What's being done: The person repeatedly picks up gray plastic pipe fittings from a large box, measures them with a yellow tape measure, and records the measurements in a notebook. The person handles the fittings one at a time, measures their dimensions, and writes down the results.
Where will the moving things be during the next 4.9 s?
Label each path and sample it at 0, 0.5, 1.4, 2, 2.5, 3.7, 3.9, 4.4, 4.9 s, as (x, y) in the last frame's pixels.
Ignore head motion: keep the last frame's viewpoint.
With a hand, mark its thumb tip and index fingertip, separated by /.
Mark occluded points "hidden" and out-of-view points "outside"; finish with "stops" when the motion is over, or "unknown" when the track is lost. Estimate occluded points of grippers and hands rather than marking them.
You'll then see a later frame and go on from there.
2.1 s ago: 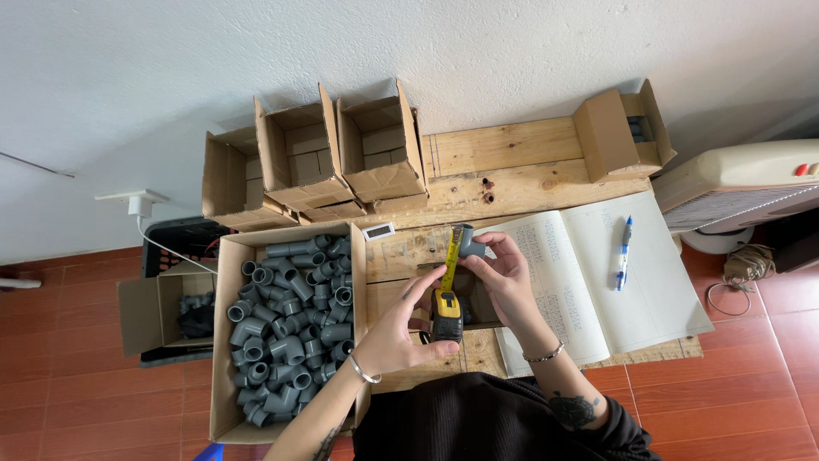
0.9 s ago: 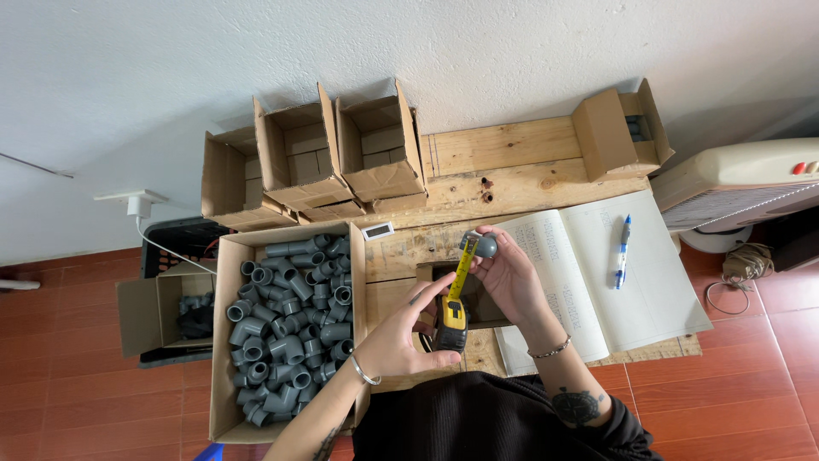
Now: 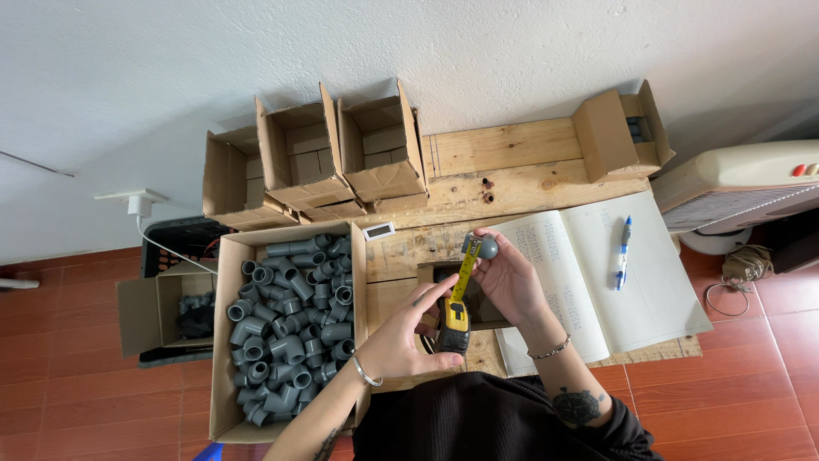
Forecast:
yellow and black tape measure: (454, 327) (455, 327) (455, 326) (453, 324) (454, 324) (408, 276) (403, 274) (408, 282) (391, 272)
gray plastic elbow fitting: (484, 246) (484, 246) (468, 239) (465, 237) (466, 237) (476, 243) (484, 253) (465, 279) (457, 275)
left hand: (461, 360)/(459, 277) (461, 362)/(459, 278) (463, 361)/(459, 277) (462, 356)/(456, 275) (461, 356)/(455, 275) (427, 302)/(400, 232) (412, 294)/(405, 251) (412, 295)/(408, 259) (442, 315)/(437, 285)
right hand: (498, 238)/(477, 235) (499, 239)/(477, 234) (487, 250)/(479, 238) (483, 250)/(475, 237) (484, 250)/(476, 237) (492, 254)/(488, 239) (492, 266)/(482, 235) (474, 298)/(485, 288) (456, 286)/(472, 291)

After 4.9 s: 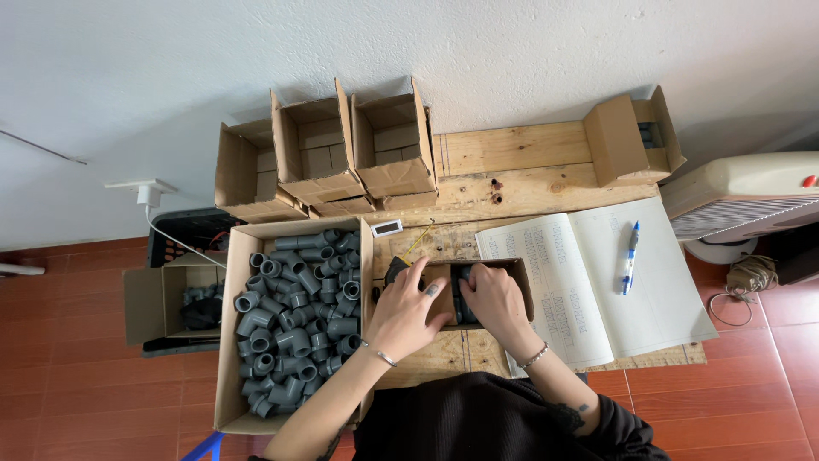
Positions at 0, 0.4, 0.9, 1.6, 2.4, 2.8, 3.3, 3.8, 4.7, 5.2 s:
gray plastic elbow fitting: hidden hidden hidden hidden hidden hidden hidden hidden (282, 304) (444, 265)
blue and white pen: (630, 257) (630, 257) (641, 239) (678, 243) (674, 249) (623, 255) stops
left hand: (448, 314)/(443, 284) (453, 317)/(448, 277) (447, 319)/(441, 280) (445, 318)/(436, 280) (444, 318)/(435, 280) (444, 318)/(435, 279) (442, 320)/(438, 279) (373, 296)/(373, 268) (294, 315)/(268, 306) (428, 286)/(427, 259)
right hand: (462, 286)/(478, 292) (479, 277)/(478, 274) (636, 243)/(641, 220) (649, 233)/(642, 233) (651, 236)/(647, 231) (645, 253)/(627, 234) (645, 250)/(630, 234) (489, 263)/(475, 262) (472, 273)/(460, 272) (440, 287)/(439, 256)

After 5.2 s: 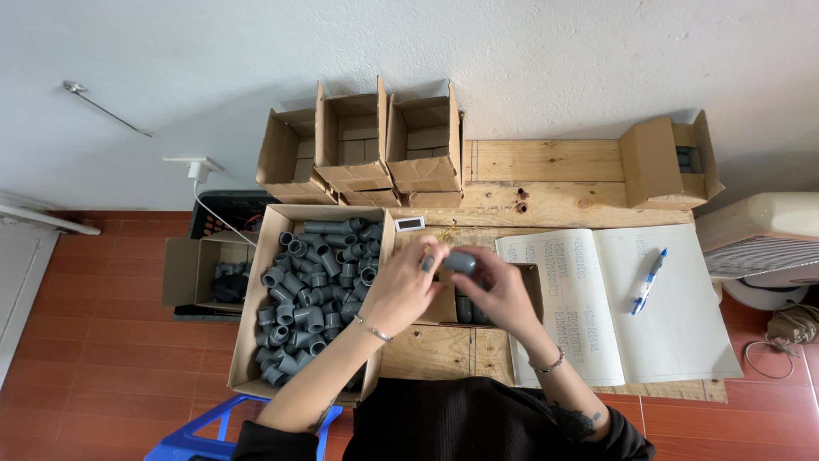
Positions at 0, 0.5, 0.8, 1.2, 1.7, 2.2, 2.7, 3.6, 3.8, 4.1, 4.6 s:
yellow and black tape measure: (424, 271) (430, 276) (439, 265) (451, 299) (451, 302) (452, 302) stops
gray plastic elbow fitting: (459, 262) (493, 252) (498, 250) (502, 244) (501, 247) (501, 248) (502, 248) (501, 247) (505, 242) stops
left hand: (442, 281)/(444, 255) (423, 293)/(428, 257) (448, 290)/(447, 239) (458, 334)/(465, 269) (456, 338)/(464, 276) (457, 339)/(465, 277) stops
right hand: (453, 282)/(456, 252) (486, 263)/(494, 236) (490, 260)/(501, 237) (494, 255)/(506, 230) (493, 258)/(503, 232) (492, 258)/(502, 234) (492, 258)/(502, 233) (492, 257)/(502, 233) (498, 253)/(502, 234) (505, 248)/(503, 236) (505, 247)/(502, 236)

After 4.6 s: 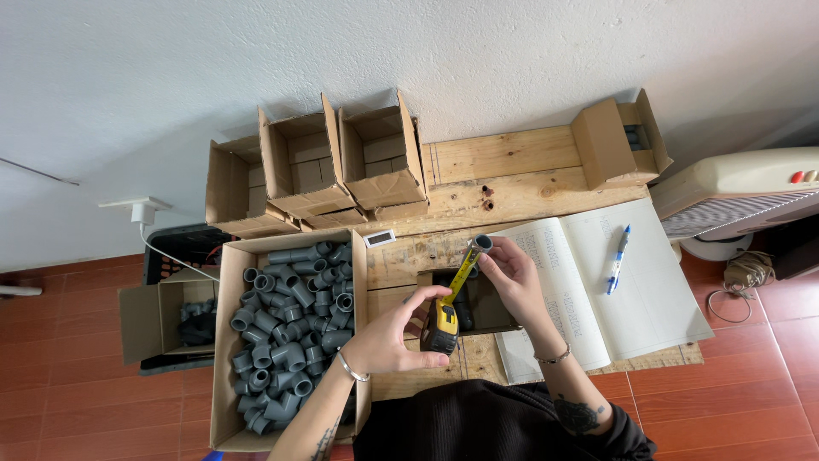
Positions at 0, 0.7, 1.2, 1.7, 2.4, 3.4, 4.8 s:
right hand: (479, 254)/(475, 242) (478, 254)/(472, 241) (478, 254)/(473, 241) (492, 246)/(479, 241) (493, 246)/(483, 243) (493, 247)/(500, 242) (484, 253)/(475, 232)

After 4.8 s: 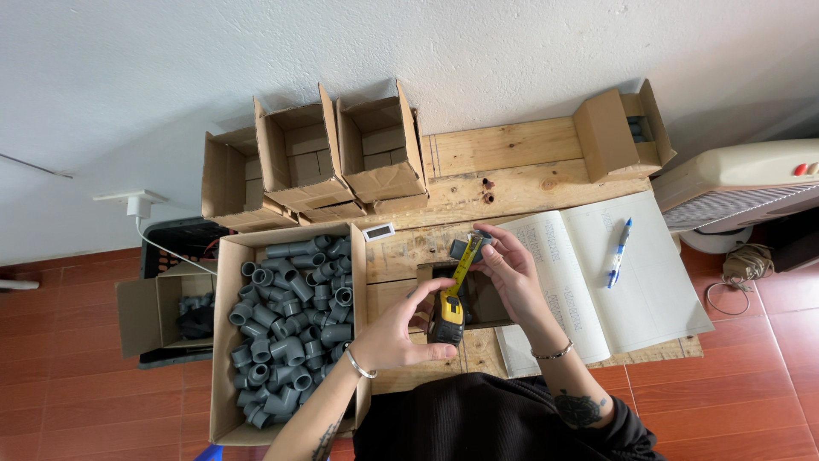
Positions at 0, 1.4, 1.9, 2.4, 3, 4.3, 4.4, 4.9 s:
gray plastic elbow fitting: (470, 247) (475, 241) (476, 241) (476, 242) (476, 241) (487, 246) stops
left hand: (457, 356)/(454, 285) (462, 348)/(448, 270) (463, 349)/(450, 270) (463, 351)/(450, 270) (462, 349)/(449, 268) (462, 362)/(458, 279) stops
right hand: (486, 246)/(476, 225) (474, 255)/(483, 238) (473, 255)/(483, 240) (472, 255)/(483, 240) (473, 256)/(483, 239) (508, 240)/(474, 227) stops

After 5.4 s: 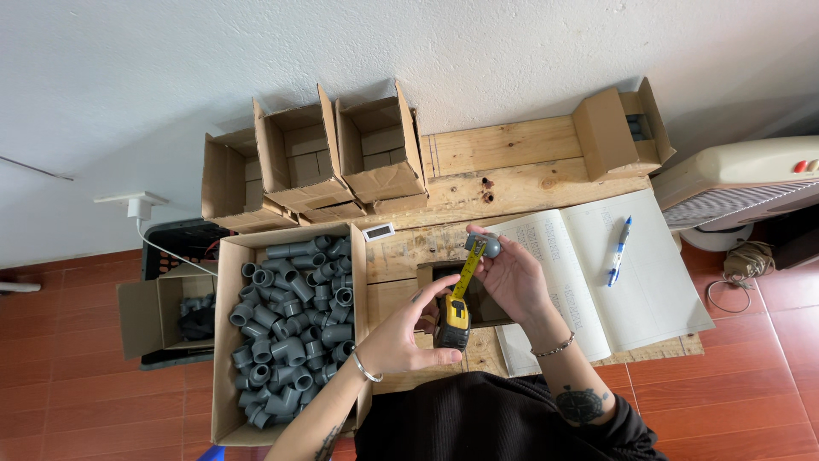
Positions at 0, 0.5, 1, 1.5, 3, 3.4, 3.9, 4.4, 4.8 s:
yellow and black tape measure: (453, 324) (454, 323) (453, 321) (453, 319) (445, 311) (398, 270) (405, 277) (390, 270) (390, 270)
gray plastic elbow fitting: (486, 245) (473, 243) (469, 237) (469, 237) (481, 238) (481, 245) (463, 272) (477, 292) (479, 309)
left hand: (462, 360)/(456, 277) (464, 362)/(458, 276) (465, 359)/(457, 274) (465, 357)/(457, 272) (458, 355)/(450, 265) (405, 290)/(403, 248) (412, 294)/(402, 253) (470, 327)/(449, 272) (469, 341)/(450, 264)
right hand: (506, 238)/(473, 227) (497, 240)/(482, 234) (490, 242)/(475, 227) (490, 243)/(479, 228) (498, 243)/(481, 227) (507, 245)/(486, 234) (478, 274)/(471, 255) (472, 277)/(472, 276) (472, 298)/(476, 303)

